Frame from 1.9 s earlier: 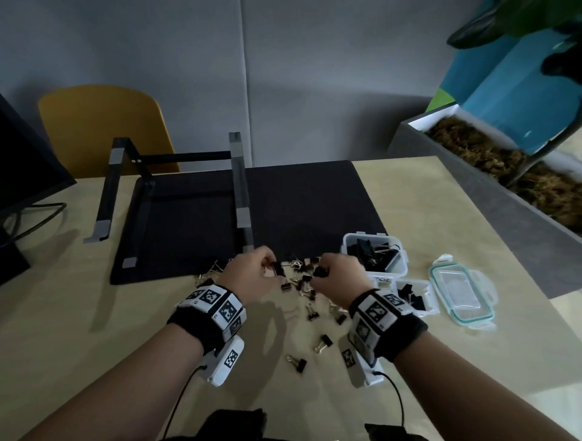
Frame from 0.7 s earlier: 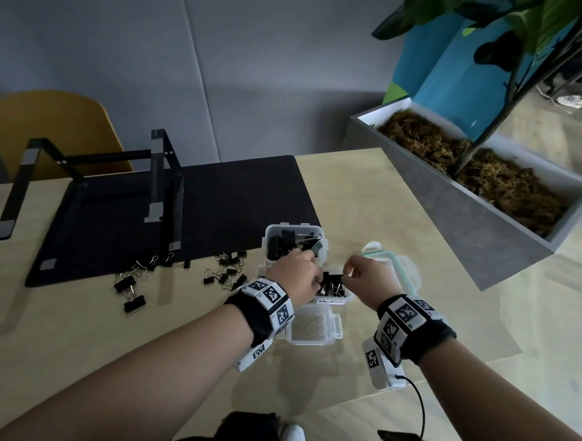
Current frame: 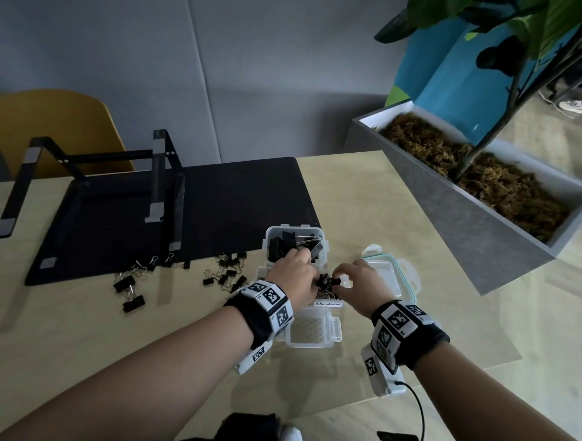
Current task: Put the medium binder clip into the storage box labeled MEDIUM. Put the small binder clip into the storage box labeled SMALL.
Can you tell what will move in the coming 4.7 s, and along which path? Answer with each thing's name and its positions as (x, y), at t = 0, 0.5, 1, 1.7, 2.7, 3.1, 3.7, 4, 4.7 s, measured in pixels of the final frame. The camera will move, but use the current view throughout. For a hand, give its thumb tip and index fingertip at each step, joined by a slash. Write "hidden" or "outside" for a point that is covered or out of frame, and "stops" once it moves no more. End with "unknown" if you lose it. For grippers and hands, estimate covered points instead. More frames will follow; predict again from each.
medium black binder clip: (334, 281) (336, 275) (339, 275) (340, 274) (338, 275) (338, 274) (321, 281) (324, 280) hidden
left hand: (317, 281)/(315, 280) (318, 284)/(315, 280) (323, 277)/(325, 278) (326, 291)/(324, 291) (321, 287)/(325, 286) (323, 289)/(319, 279) (320, 294)/(319, 269) (320, 291)/(318, 269) (210, 286)/(218, 277)
right hand: (333, 283)/(332, 277) (337, 280)/(343, 277) (342, 280)/(345, 278) (345, 276)/(347, 276) (343, 279)/(346, 279) (343, 281)/(344, 276) (328, 283)/(324, 279) (333, 283)/(325, 279) (259, 286)/(256, 282)

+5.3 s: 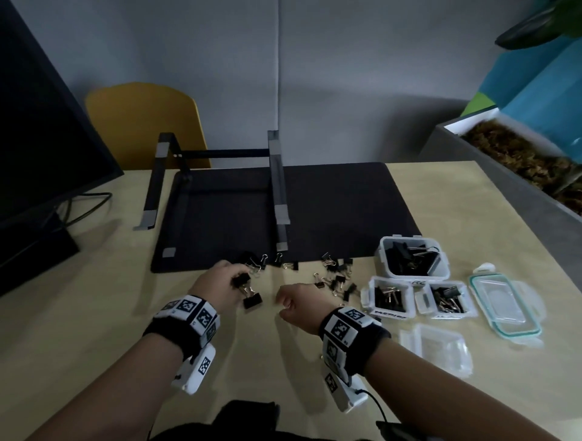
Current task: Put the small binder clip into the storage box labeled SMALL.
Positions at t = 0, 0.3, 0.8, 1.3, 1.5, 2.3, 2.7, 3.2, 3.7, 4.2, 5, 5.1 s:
small clear box labeled Medium: (447, 301) (447, 301) (447, 301) (447, 301) (447, 301) (447, 301) (447, 301) (429, 296) (442, 299) (436, 301) stops
medium black binder clip: (240, 280) (244, 282) (251, 279) (243, 270) (256, 268) (360, 283) (384, 294) hidden hidden hidden hidden hidden
medium black binder clip: (252, 300) (257, 302) (268, 288) (272, 289) (290, 287) (397, 291) (405, 295) hidden hidden hidden hidden hidden
medium black binder clip: hidden hidden hidden hidden hidden hidden hidden (251, 263) (257, 260) (279, 264) (354, 323) (352, 326)
left hand: (239, 290)/(252, 275) (243, 290)/(256, 274) (264, 289)/(257, 271) (257, 273)/(247, 260) (270, 272)/(260, 257) (374, 290)/(364, 271) (398, 298)/(393, 285) (307, 279)/(307, 270) (261, 266)/(245, 253) (283, 270)/(271, 250) (343, 334)/(351, 311) (339, 337)/(352, 314)
right hand: (283, 310)/(276, 301) (255, 311)/(247, 297) (269, 292)/(272, 278) (274, 289)/(277, 279) (289, 290)/(292, 279) (415, 295)/(391, 287) (416, 293)/(401, 285) (424, 291)/(418, 277) (444, 309)/(447, 286) (435, 313)/(448, 283) (437, 309)/(448, 277) (437, 309)/(448, 277)

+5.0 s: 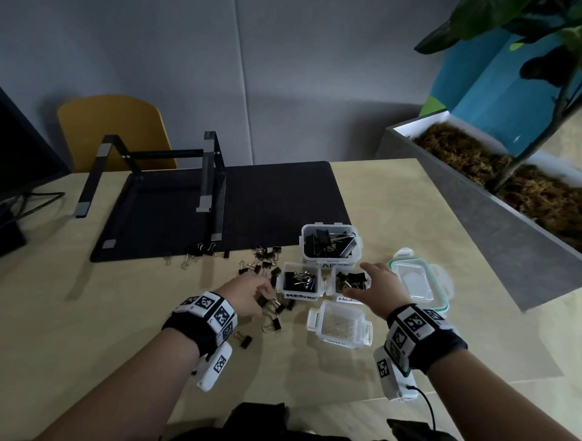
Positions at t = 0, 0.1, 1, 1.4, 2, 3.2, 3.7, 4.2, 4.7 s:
small clear box labeled Medium: (351, 284) (351, 284) (348, 287) (351, 286) (335, 284) (349, 282) stops
medium black binder clip: (262, 300) (260, 303) (337, 274) (356, 279) hidden hidden hidden hidden hidden
small black binder clip: (246, 341) (246, 341) (246, 341) (246, 341) (246, 341) (277, 313) (296, 319) (315, 325) (335, 332)
small black binder clip: (276, 324) (276, 324) (276, 324) (276, 324) (276, 324) (318, 311) (347, 325) stops
small black binder clip: (290, 305) (290, 305) (290, 305) (290, 305) (290, 305) (290, 305) (290, 305) (290, 305) (303, 305)
left hand: (259, 313)/(271, 293) (255, 317)/(272, 296) (339, 282)/(337, 264) (346, 278)/(348, 276) (266, 292)/(272, 286) (279, 319)/(279, 310) (333, 326)/(336, 308) (271, 306)/(281, 297) (265, 311)/(267, 302)
right hand: (343, 287)/(361, 260) (344, 287)/(361, 260) (351, 290)/(363, 262) (352, 291)/(364, 262) (322, 289)/(322, 274) (310, 313)/(310, 302) (347, 315)/(347, 307) (287, 311)/(286, 297) (283, 311)/(277, 288)

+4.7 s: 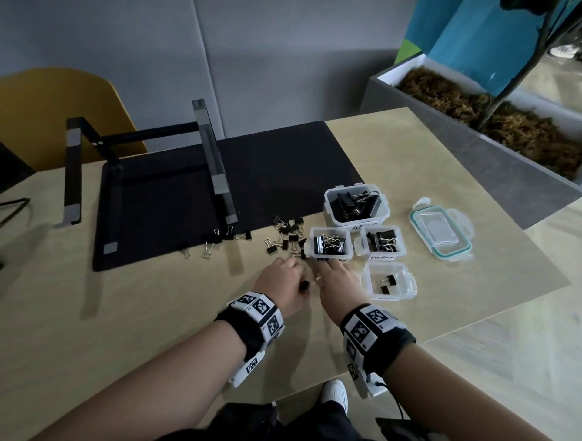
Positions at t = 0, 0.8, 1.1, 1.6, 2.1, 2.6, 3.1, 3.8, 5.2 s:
small clear box labeled Small: (388, 282) (388, 282) (388, 280) (383, 279) (374, 275) (368, 276) (368, 276) (371, 275) hidden
small black binder clip: (304, 286) (323, 280) (361, 270) hidden hidden hidden hidden hidden hidden
small black binder clip: (343, 269) (371, 268) (398, 280) hidden hidden hidden hidden hidden hidden
small black binder clip: (302, 242) (302, 242) (302, 242) (302, 248) (301, 253) (325, 267) (331, 247) hidden hidden
small black binder clip: hidden hidden hidden hidden hidden hidden hidden (297, 240) (267, 252)
left hand: (309, 284)/(306, 275) (325, 285)/(324, 277) (367, 272)/(362, 261) (357, 261)/(352, 251) (306, 261)/(301, 249) (332, 274)/(330, 266) (346, 246)/(342, 241) (301, 242)/(299, 237) (266, 251)/(269, 249)
right hand: (327, 280)/(313, 259) (372, 270)/(368, 260) (383, 288)/(380, 252) (382, 294)/(377, 254) (375, 289)/(368, 249) (366, 291)/(362, 253) (367, 292)/(363, 254) (367, 292)/(363, 253) (298, 232)/(289, 230)

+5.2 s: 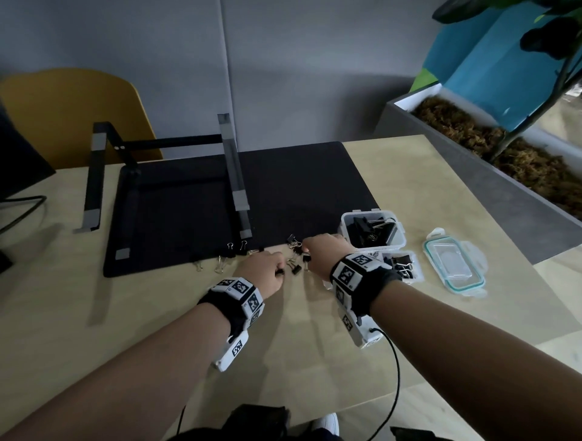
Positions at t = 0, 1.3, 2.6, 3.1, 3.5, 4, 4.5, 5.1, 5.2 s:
small clear box labeled Small: hidden (388, 306) (388, 306) (388, 306) (388, 306) (388, 306) (388, 306) (406, 315) (407, 315)
small black binder clip: (279, 271) (275, 278) (295, 270) (289, 264) (288, 261) (287, 256) hidden hidden hidden
small black binder clip: (306, 258) (299, 251) (318, 242) hidden hidden hidden hidden hidden hidden
left hand: (279, 270)/(281, 267) (278, 283)/(282, 274) (300, 270)/(298, 258) (290, 262)/(292, 261) (287, 256)/(288, 250) (287, 257)/(286, 254) (352, 280)/(356, 278) (323, 257)/(326, 255) (308, 256)/(304, 250)
right hand: (314, 254)/(304, 251) (304, 276)/(303, 273) (334, 247)/(326, 245) (309, 251)/(307, 247) (310, 252)/(310, 253) (309, 253)/(313, 247) (382, 289)/(385, 286) (393, 322)/(381, 282) (392, 321)/(381, 281)

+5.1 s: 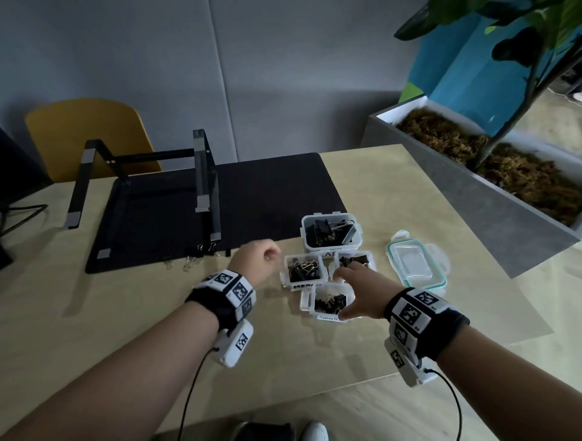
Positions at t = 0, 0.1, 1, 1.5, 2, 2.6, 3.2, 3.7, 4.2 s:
small black binder clip: (262, 252) (263, 252) (317, 274) hidden hidden hidden hidden hidden hidden
small black binder clip: hidden hidden (268, 247) (268, 244) (268, 260) (272, 257) (273, 262) hidden hidden
left hand: (276, 255)/(281, 253) (265, 255)/(264, 250) (320, 282)/(315, 275) (271, 249)/(267, 236) (267, 263)/(267, 259) (272, 264)/(273, 249) (269, 260)/(269, 262) (326, 287)/(323, 285) (291, 256)/(303, 252)

